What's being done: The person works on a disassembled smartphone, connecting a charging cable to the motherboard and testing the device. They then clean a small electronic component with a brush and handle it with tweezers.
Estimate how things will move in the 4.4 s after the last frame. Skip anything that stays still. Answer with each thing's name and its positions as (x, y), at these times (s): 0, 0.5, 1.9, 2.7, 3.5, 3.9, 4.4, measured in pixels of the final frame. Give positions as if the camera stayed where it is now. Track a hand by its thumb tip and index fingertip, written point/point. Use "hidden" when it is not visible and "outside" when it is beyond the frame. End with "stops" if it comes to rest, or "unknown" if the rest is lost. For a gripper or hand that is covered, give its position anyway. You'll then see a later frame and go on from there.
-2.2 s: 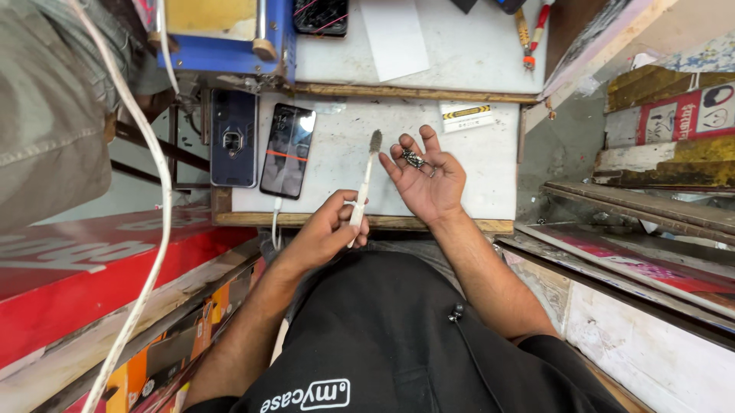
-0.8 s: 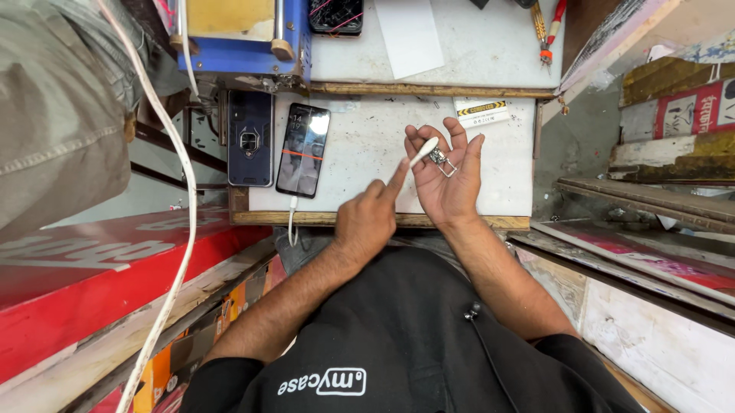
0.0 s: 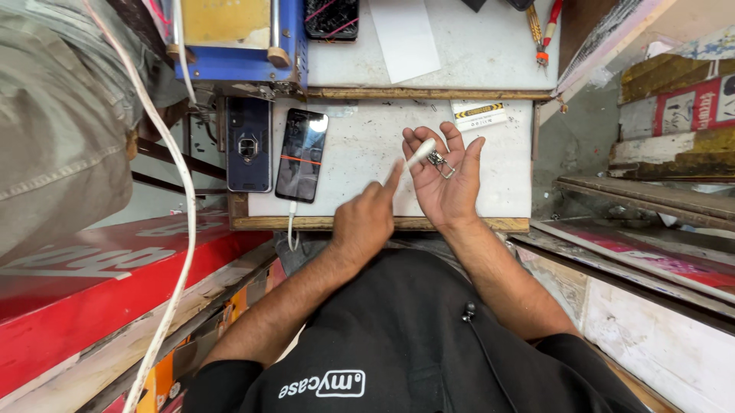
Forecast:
white toothbrush: (401, 174) (409, 183) (407, 199) (403, 181) (403, 189) (408, 199) (410, 200)
left hand: (392, 208)/(405, 170) (393, 210)/(407, 173) (395, 203)/(395, 184) stops

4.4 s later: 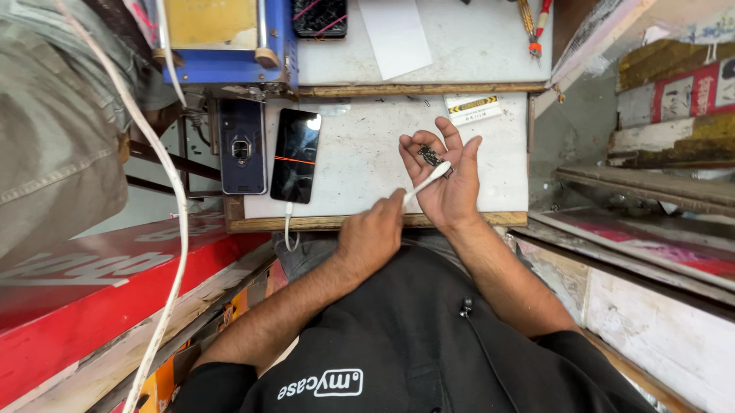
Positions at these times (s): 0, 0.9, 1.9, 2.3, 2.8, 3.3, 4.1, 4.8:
white toothbrush: (409, 196) (413, 195) (413, 190) (400, 174) (402, 176) (420, 177) (402, 161) (411, 185)
small black circuit board: (432, 158) (434, 158) (439, 159) (442, 163) (444, 161) (438, 172) (430, 191) (454, 172)
left hand: (396, 204)/(395, 183) (399, 201)/(398, 179) (399, 198)/(400, 175) (396, 195)/(397, 172) (398, 195)/(398, 173) (419, 192)/(414, 167) (416, 182)/(421, 181) (400, 196)/(403, 183)
right hand: (482, 136)/(437, 122) (485, 136)/(440, 120) (491, 138)/(445, 121) (490, 139)/(444, 123) (490, 136)/(446, 120) (439, 141)/(410, 141) (480, 159)/(431, 153) (491, 136)/(454, 143)

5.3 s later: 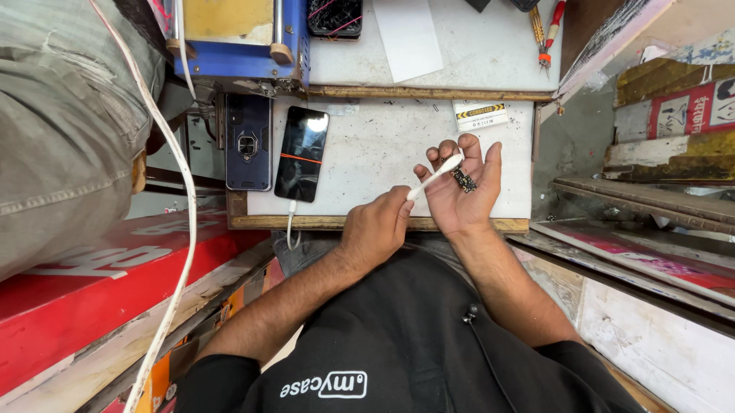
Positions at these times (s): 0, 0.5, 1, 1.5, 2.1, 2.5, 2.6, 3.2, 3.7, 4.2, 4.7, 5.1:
white toothbrush: (418, 189) (430, 201) (434, 208) (423, 202) (426, 207) (417, 187) (432, 212) (412, 185) (413, 187) (420, 202) (425, 213) (418, 194)
small black circuit board: (462, 178) (459, 179) (450, 174) (449, 174) (446, 171) (451, 177) (446, 173) (447, 178) stops
left hand: (415, 209)/(413, 200) (423, 214)/(419, 202) (423, 215)/(413, 207) (415, 217)/(408, 207) (416, 219)/(409, 210) (416, 215)/(407, 207) (418, 219)/(409, 210) (413, 216)/(405, 208) (414, 216)/(405, 209) (416, 225)/(408, 216) (418, 224)/(409, 213) (419, 219)/(410, 211)
right hand: (502, 144)/(466, 150) (497, 143)/(460, 139) (497, 144)/(459, 137) (495, 144)/(458, 136) (493, 143)/(457, 136) (491, 144)/(456, 138) (491, 142)/(454, 137) (487, 146)/(452, 139) (489, 146)/(452, 140) (483, 150)/(444, 145) (482, 148)/(443, 143) (488, 147)/(449, 141)

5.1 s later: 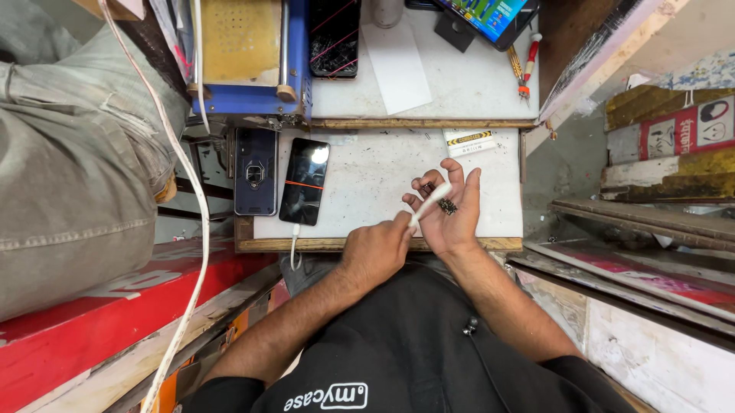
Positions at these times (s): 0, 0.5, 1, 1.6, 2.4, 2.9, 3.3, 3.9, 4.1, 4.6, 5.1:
white toothbrush: (417, 216) (418, 221) (417, 216) (421, 230) (400, 211) (397, 209) (373, 187) (361, 168) stops
small black circuit board: (442, 203) (442, 205) (441, 204) (435, 202) (423, 204) (412, 206) (424, 200) (417, 201) (398, 195) stops
small metal razor blade: hidden hidden hidden hidden hidden hidden hidden hidden (267, 128) (265, 124) (384, 193)
left hand: (419, 240)/(410, 232) (418, 242)/(409, 234) (413, 239)/(405, 228) (416, 242)/(408, 232) (421, 215)/(423, 216) (410, 213)/(411, 209) (374, 198)/(371, 174) (269, 140)/(260, 134) (267, 128)/(261, 128) (270, 119)/(264, 123) (381, 194)/(383, 175)
right hand: (481, 170)/(444, 165) (481, 171)/(443, 167) (480, 170)/(440, 167) (477, 170)/(436, 174) (438, 189)/(429, 170) (415, 195)/(409, 185) (426, 186)/(419, 186) (412, 192)/(403, 175) (395, 187)/(384, 170) stops

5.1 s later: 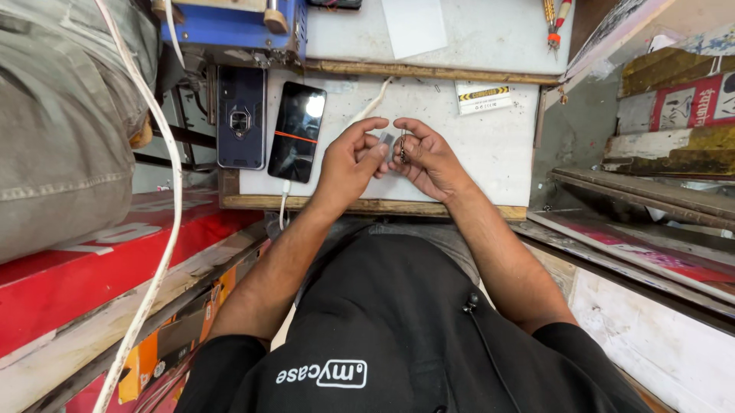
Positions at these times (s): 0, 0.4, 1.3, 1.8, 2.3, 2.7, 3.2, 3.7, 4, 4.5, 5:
small metal razor blade: (387, 145) (396, 140) (401, 141) (402, 142) (389, 130) (388, 144) (394, 143) (393, 143) (391, 143) (392, 141) (386, 145)
left hand: (383, 146)/(387, 124) (396, 140)/(403, 125) (396, 142)/(406, 128) (399, 144)/(410, 129) (383, 137)/(386, 122) (377, 151)/(382, 136) (379, 155)/(389, 137) (385, 147)/(390, 135) (378, 147)/(390, 133) (380, 144)/(392, 131) (377, 145)/(385, 138)
right hand: (403, 138)/(390, 118) (401, 139)/(384, 120) (402, 141)/(386, 120) (402, 143)/(384, 121) (399, 138)/(395, 127) (398, 140)/(403, 135) (397, 141)/(400, 134) (395, 140)/(399, 136) (394, 140)/(399, 136) (396, 136)/(402, 134) (391, 141)/(396, 137)

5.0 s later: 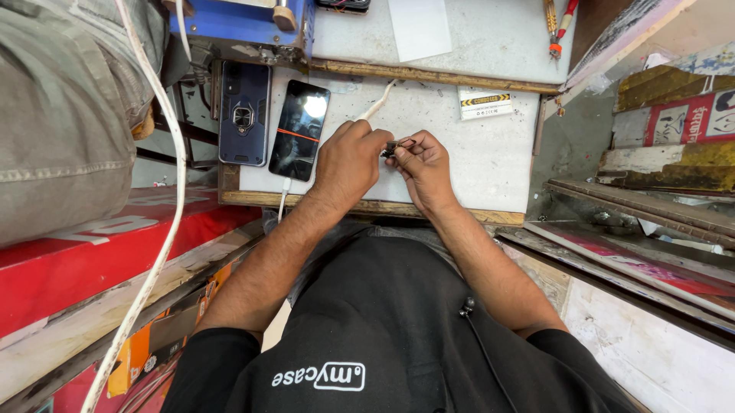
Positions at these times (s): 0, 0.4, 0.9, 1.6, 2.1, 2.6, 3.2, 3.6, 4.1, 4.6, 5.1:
small black circuit board: (394, 148) (404, 144) (404, 146) (402, 147) (398, 146) (394, 147) (394, 145) (390, 152) (397, 163) (411, 156) (409, 151)
small metal razor blade: (389, 146) (400, 140) (390, 144) (399, 143) (394, 145) (389, 146) (390, 143) (386, 148) (390, 150) (284, 74) (279, 60)
left hand: (380, 146)/(388, 139) (392, 141)/(394, 133) (394, 147)/(392, 139) (394, 153)/(390, 148) (384, 149)/(390, 142) (381, 150)/(385, 142) (381, 147)/(383, 144) (380, 153)/(380, 150) (390, 150)/(390, 143) (293, 76)/(292, 76) (285, 67)/(277, 83)
right hand: (394, 142)/(400, 138) (402, 136)/(409, 132) (406, 134)/(413, 130) (404, 138)/(408, 132) (401, 137)/(405, 133) (398, 140)/(400, 135) (396, 137)/(399, 133) (390, 141)/(392, 135) (398, 144)/(396, 135) (403, 136)/(396, 115) (405, 134)/(399, 105)

